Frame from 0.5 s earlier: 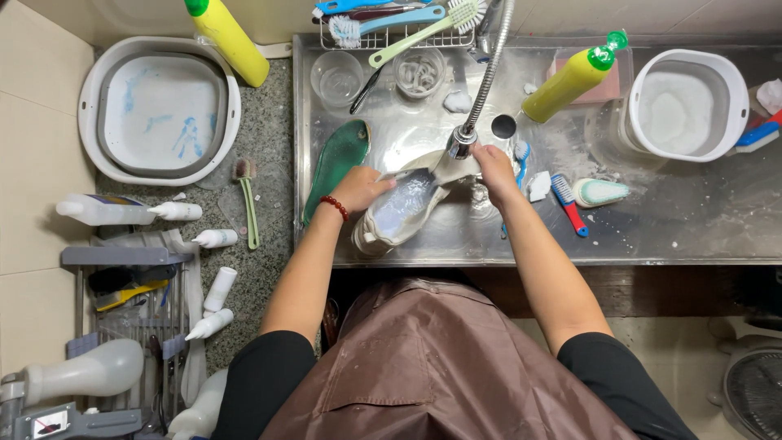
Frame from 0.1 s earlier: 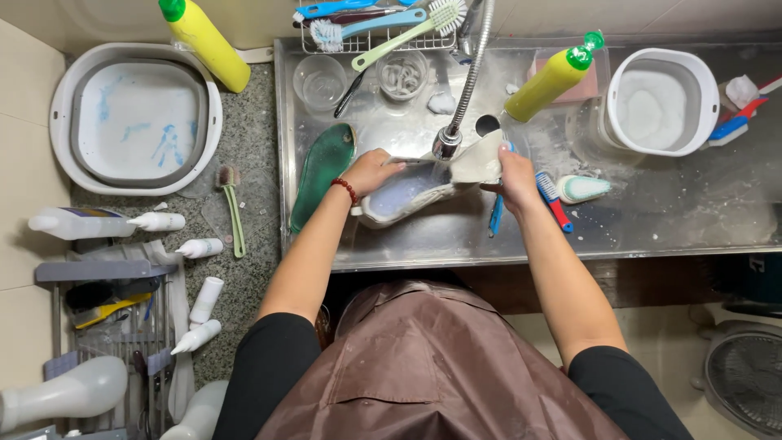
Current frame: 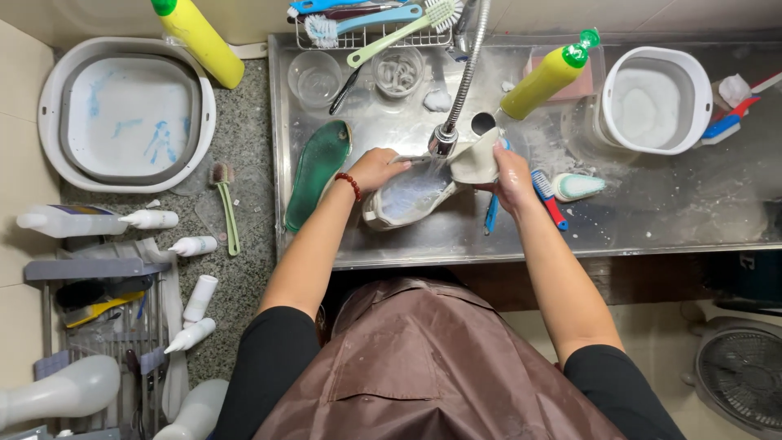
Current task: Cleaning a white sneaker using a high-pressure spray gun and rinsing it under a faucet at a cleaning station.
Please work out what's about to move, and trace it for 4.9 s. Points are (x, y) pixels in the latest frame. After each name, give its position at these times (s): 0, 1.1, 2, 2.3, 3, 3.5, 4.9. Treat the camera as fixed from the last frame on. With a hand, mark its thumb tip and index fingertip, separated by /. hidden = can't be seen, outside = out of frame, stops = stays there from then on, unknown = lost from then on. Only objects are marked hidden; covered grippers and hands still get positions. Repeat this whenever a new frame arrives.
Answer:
white sneaker with orange sole: (430, 183) (498, 185) (432, 175) (382, 179) (342, 175) (361, 185) (341, 142)
chrome faucet lever: (461, 43) (461, 43) (461, 43) (461, 43) (461, 43) (461, 43) (467, 70)
left hand: (408, 165)/(399, 166) (433, 161)/(449, 166) (391, 192)/(375, 150) (354, 203)/(327, 156) (318, 202)/(292, 202) (327, 214)/(337, 216) (367, 224)/(298, 200)
right hand: (501, 147)/(485, 148) (582, 182)/(565, 180) (509, 177)/(504, 156) (452, 162)/(447, 153) (403, 177)/(386, 166) (408, 171)/(400, 158) (483, 37)/(473, 49)

